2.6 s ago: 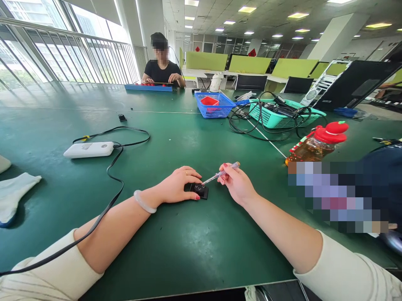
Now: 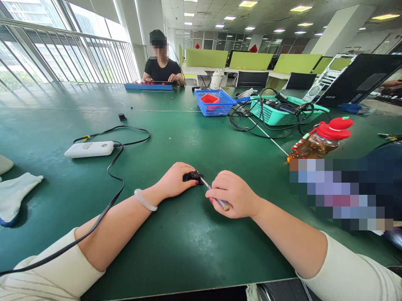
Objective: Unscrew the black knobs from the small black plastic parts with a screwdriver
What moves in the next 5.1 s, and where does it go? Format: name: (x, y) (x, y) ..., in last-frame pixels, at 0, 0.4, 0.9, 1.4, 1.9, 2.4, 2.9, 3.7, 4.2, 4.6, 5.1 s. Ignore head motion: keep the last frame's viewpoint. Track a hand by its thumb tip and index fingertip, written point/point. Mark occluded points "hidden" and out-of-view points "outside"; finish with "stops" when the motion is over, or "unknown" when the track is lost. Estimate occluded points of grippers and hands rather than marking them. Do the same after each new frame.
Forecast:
silver screwdriver: (215, 193) (209, 201) (209, 201) (210, 201) (209, 201) (209, 200) (211, 196) (224, 168) (220, 173) (222, 174) (223, 179)
small black knob: (197, 174) (197, 174) (197, 175) (197, 176) (197, 175) (197, 176) (199, 174) (206, 168) stops
right hand: (211, 198)/(207, 201) (204, 207)/(208, 210) (202, 203)/(204, 204) (202, 201)/(202, 199) (202, 201)/(203, 200) (203, 200)/(204, 200) (205, 195)/(204, 198) (223, 162)/(218, 169) (218, 168)/(214, 175) (220, 167)/(215, 175) (222, 173)/(217, 183)

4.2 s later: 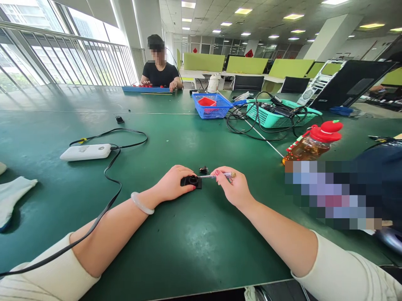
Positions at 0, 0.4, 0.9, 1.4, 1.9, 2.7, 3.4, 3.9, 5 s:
silver screwdriver: (217, 176) (219, 176) (220, 181) (212, 193) (219, 191) (222, 175) (218, 173) (230, 171) (226, 173)
flat black plastic base: (190, 182) (190, 182) (190, 182) (190, 182) (190, 182) (188, 178) (190, 181) (193, 190) (97, 188)
small black knob: (203, 171) (203, 171) (203, 171) (203, 171) (203, 171) (203, 171) (201, 176) (201, 190) hidden
square black plastic housing: (193, 181) (194, 180) (195, 180) (194, 180) (195, 179) (196, 175) (197, 180) (197, 189) (103, 185)
left hand: (196, 187)/(198, 179) (196, 187)/(199, 179) (197, 190)/(198, 178) (197, 189)/(196, 179) (197, 190)/(196, 178) (195, 177)/(198, 165) (194, 177)/(196, 168) (202, 196)/(207, 183) (108, 188)/(110, 180)
right hand: (215, 170)/(211, 177) (217, 169)/(213, 177) (219, 175)/(214, 185) (207, 192)/(205, 197) (214, 189)/(210, 194) (222, 170)/(216, 176) (217, 170)/(213, 175) (232, 166)/(224, 173) (225, 170)/(219, 176)

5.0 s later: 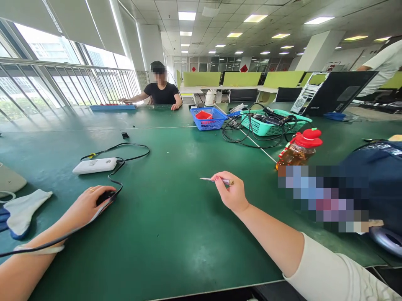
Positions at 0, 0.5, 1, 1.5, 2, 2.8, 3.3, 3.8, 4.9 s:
flat black plastic base: (104, 198) (82, 199) (79, 207) (79, 207) (79, 207) hidden hidden (72, 204) (92, 198)
small black knob: hidden (83, 186) (78, 186) (84, 185) (87, 188) hidden hidden hidden (97, 193)
square black plastic housing: (109, 195) (94, 196) stops
left hand: (114, 197)/(115, 191) (94, 189)/(93, 179) (88, 187)/(83, 181) (87, 186)/(87, 181) (87, 188)/(87, 182) (94, 181)/(86, 187) (97, 188)/(97, 189) (84, 200)/(85, 190) (99, 194)/(97, 183)

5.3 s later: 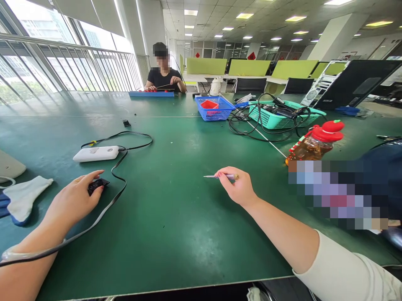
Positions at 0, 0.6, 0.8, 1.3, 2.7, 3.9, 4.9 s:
silver screwdriver: (221, 176) (222, 176) (221, 176) (222, 168) (216, 198) (216, 197) (223, 172)
flat black plastic base: (95, 186) (114, 202) (150, 238) (201, 183) (195, 180) (194, 180) (196, 184)
small black knob: (102, 181) hidden hidden hidden (200, 177) (199, 177) (202, 181)
square black plastic housing: (100, 185) (121, 202) (159, 237) (203, 181) (199, 179) (198, 179) (200, 183)
left hand: (102, 183)/(101, 171) (118, 204)/(124, 200) (152, 240)/(170, 222) (202, 183)/(208, 171) (199, 184)/(198, 177) (199, 184)/(198, 177) (201, 189)/(202, 182)
right hand: (221, 173)/(216, 179) (221, 172)/(216, 178) (220, 173)/(216, 179) (221, 169)/(216, 169) (205, 198)/(212, 200) (206, 195)/(213, 200) (221, 165)/(223, 171)

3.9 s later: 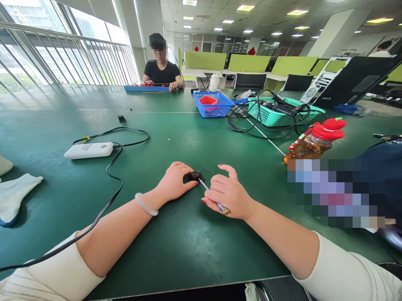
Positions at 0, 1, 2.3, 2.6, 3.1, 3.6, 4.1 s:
silver screwdriver: (214, 196) (222, 170) (222, 171) (225, 170) (221, 182) (214, 197) (213, 193)
flat black plastic base: (192, 178) (194, 183) (196, 188) (195, 185) (193, 179) stops
small black knob: (197, 175) (199, 179) (201, 184) (201, 180) (198, 176) stops
square black plastic housing: (195, 177) (198, 182) (200, 186) (200, 183) (197, 178) (196, 176) (195, 175)
left hand: (197, 182)/(196, 175) (199, 188)/(200, 180) (200, 192)/(203, 184) (200, 188)/(202, 181) (197, 182)/(198, 176) stops
right hand: (204, 194)/(211, 199) (219, 163)/(222, 170) (220, 163)/(223, 169) (222, 162)/(226, 169) (215, 184)/(216, 187) (208, 200)/(212, 201) (207, 196)/(209, 197)

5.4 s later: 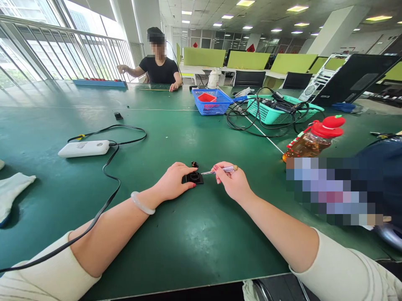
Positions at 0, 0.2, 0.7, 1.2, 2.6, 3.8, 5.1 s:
silver screwdriver: (219, 171) (219, 172) (220, 178) (212, 188) (211, 174) (217, 168) (217, 169)
flat black plastic base: (191, 179) (191, 179) (192, 178) (191, 178) (183, 169) hidden (77, 181)
small black knob: (194, 165) (194, 165) (194, 165) (194, 165) (194, 165) (202, 178) hidden
square black plastic housing: (195, 176) (195, 177) (196, 176) (196, 175) (195, 176) (197, 179) (84, 177)
left hand: (195, 184)/(199, 170) (195, 184)/(199, 168) (195, 185)/(199, 169) (196, 186)/(198, 169) (178, 169)/(185, 165) (201, 189)/(206, 172) (90, 174)/(85, 175)
right hand: (213, 166)/(213, 174) (212, 167)/(211, 175) (213, 175)/(213, 184) (205, 188)/(203, 192) (208, 177)/(202, 176) (216, 167)/(211, 169) (214, 168)/(209, 171)

